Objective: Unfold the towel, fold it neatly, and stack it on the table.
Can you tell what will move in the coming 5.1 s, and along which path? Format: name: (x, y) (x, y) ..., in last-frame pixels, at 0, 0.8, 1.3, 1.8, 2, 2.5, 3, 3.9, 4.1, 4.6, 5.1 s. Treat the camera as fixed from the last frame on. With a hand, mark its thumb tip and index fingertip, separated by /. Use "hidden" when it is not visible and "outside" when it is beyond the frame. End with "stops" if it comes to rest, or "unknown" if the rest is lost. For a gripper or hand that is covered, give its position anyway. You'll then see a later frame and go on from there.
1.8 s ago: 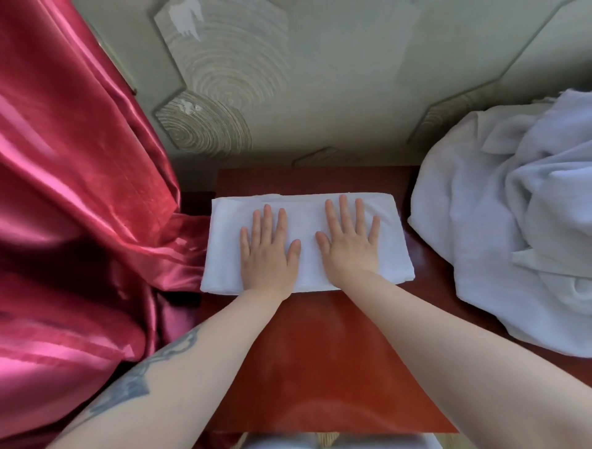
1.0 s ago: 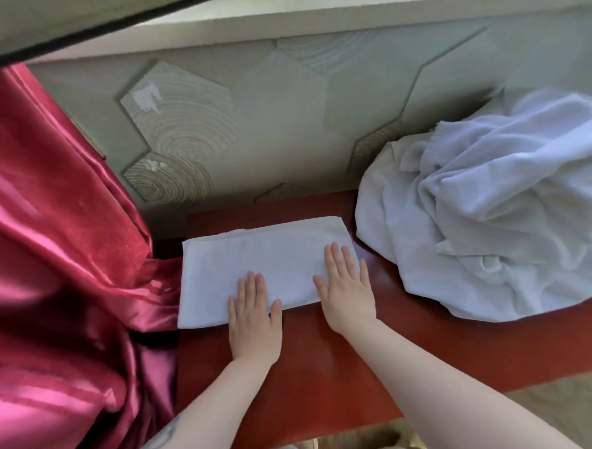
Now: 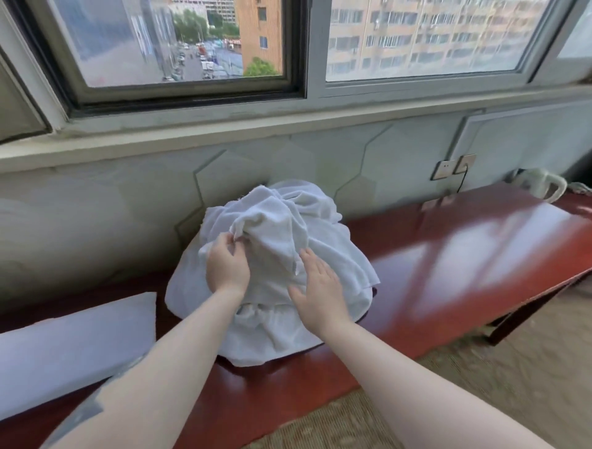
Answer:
white hand towel: (270, 231) (478, 252) (527, 238) (522, 210) (521, 206) (526, 185) (535, 193) (526, 231) stops
left hand: (236, 237)/(242, 244) (491, 268)/(466, 255) (514, 212)/(500, 189) (532, 181)/(512, 173) (519, 193)/(513, 179) (501, 182)/(505, 179) (519, 196)/(514, 192) (544, 251)/(523, 254) (487, 229)/(485, 228) (462, 239)/(458, 237) (460, 253)/(441, 253)
right hand: (293, 283)/(302, 245) (486, 222)/(479, 227) (543, 212)/(520, 197) (533, 177)/(525, 177) (542, 168)/(542, 165) (553, 155)/(544, 153) (553, 153)/(547, 155) (579, 254)/(574, 247) (535, 231)/(526, 233) (476, 227)/(466, 221) (458, 232)/(447, 231)

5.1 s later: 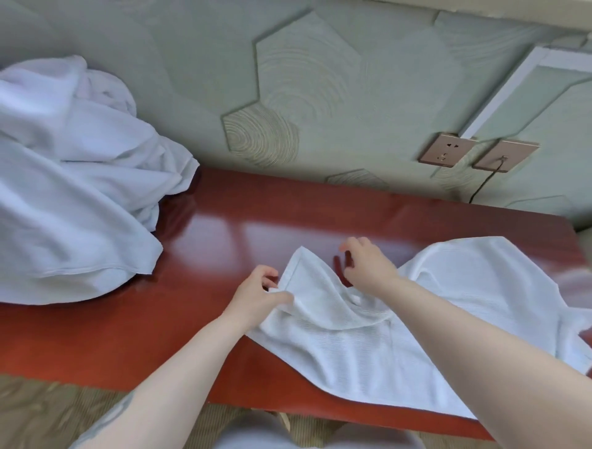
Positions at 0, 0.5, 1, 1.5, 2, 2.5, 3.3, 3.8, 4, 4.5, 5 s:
white hand towel: (426, 329) (389, 320) (383, 283) (376, 298) (376, 298) (497, 329) (563, 315) (536, 285) (574, 274) (552, 302) outside
left hand: (293, 296)/(282, 279) (283, 310)/(261, 312) (227, 292)/(204, 262) (277, 244)/(270, 219) (372, 313)/(374, 276) (530, 369)/(540, 340) (535, 320)/(510, 280) (532, 321)/(509, 283) (529, 325)/(507, 286) (537, 278)/(553, 272) (581, 277)/outside
right hand: (349, 263)/(343, 252) (305, 260)/(314, 251) (286, 258)/(277, 230) (313, 297)/(320, 265) (430, 333)/(452, 311) (583, 368)/(589, 348) (591, 314)/(566, 328) (550, 270)/(555, 262) (573, 286)/(590, 269) (559, 324)/(576, 319) outside

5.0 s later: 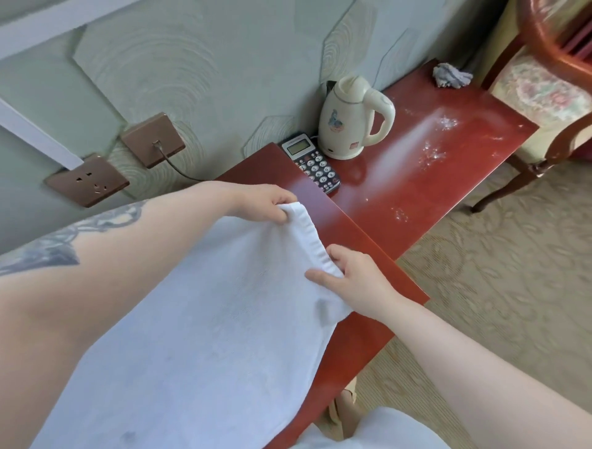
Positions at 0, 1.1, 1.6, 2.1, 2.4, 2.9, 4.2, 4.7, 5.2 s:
white hand towel: (190, 347) (224, 359) outside outside outside outside outside outside outside
left hand: (279, 218)/(279, 212) (258, 192)/(262, 195) (92, 254)/(101, 252) outside outside outside outside outside outside
right hand: (306, 273)/(327, 276) (351, 318)/(362, 319) outside outside outside outside outside outside (148, 427)/(137, 421)

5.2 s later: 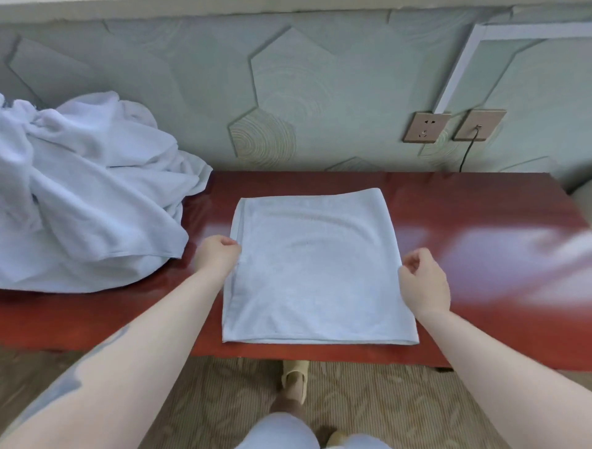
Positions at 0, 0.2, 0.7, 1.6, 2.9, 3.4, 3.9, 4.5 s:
white hand towel: (316, 266) (316, 266) (318, 269) (318, 265) (316, 269) (306, 264) (301, 266) (295, 261)
left hand: (236, 247)/(238, 244) (245, 218)/(243, 217) (257, 220)/(244, 216) (246, 199)/(243, 201) (235, 293)/(229, 300) (218, 296)/(220, 307) (213, 301)/(203, 310) (277, 251)/(264, 226)
right hand: (406, 272)/(403, 263) (394, 213)/(384, 207) (372, 189)/(367, 186) (374, 193)/(377, 194) (248, 194)/(238, 191) (240, 194)/(241, 196) (230, 194)/(231, 186) (348, 256)/(365, 232)

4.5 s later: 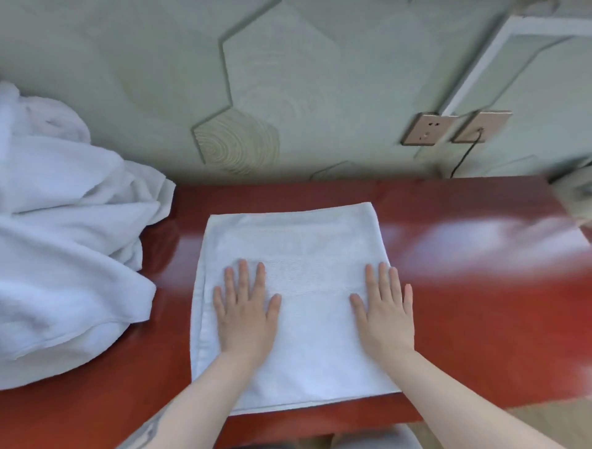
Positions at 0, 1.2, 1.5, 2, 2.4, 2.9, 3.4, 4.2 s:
white hand towel: (296, 305) (296, 305) (301, 307) (308, 349) (313, 362) (319, 346) (309, 288) (294, 284)
left hand: (274, 293)/(255, 262) (216, 378)/(188, 350) (218, 387)/(192, 389) (247, 439)/(248, 439) outside/(237, 448) (216, 351)/(215, 361) (229, 235)/(231, 241) (242, 261)/(225, 240)
right hand: (358, 292)/(376, 262) (384, 359)/(410, 329) (401, 362)/(409, 361) (411, 414)/(412, 407) (424, 443)/(421, 428) (432, 345)/(438, 343) (377, 237)/(377, 242) (350, 258)/(359, 235)

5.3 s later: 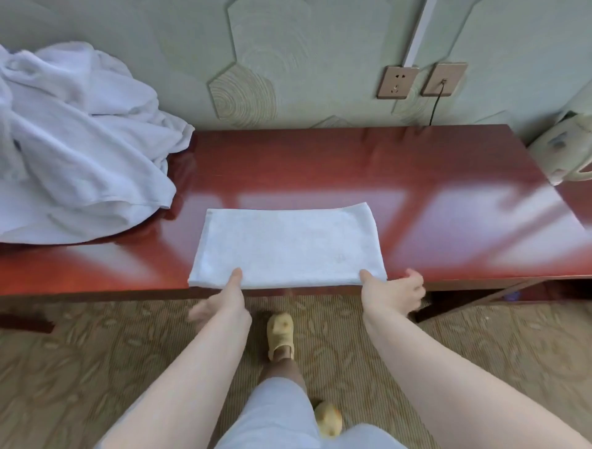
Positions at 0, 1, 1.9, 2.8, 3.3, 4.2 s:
white hand towel: (289, 247) (254, 273) outside outside outside outside
left hand: (239, 268)/(209, 301) (194, 282)/(201, 281) outside outside outside outside
right hand: (363, 271)/(406, 273) (289, 281)/(294, 276) outside outside outside outside

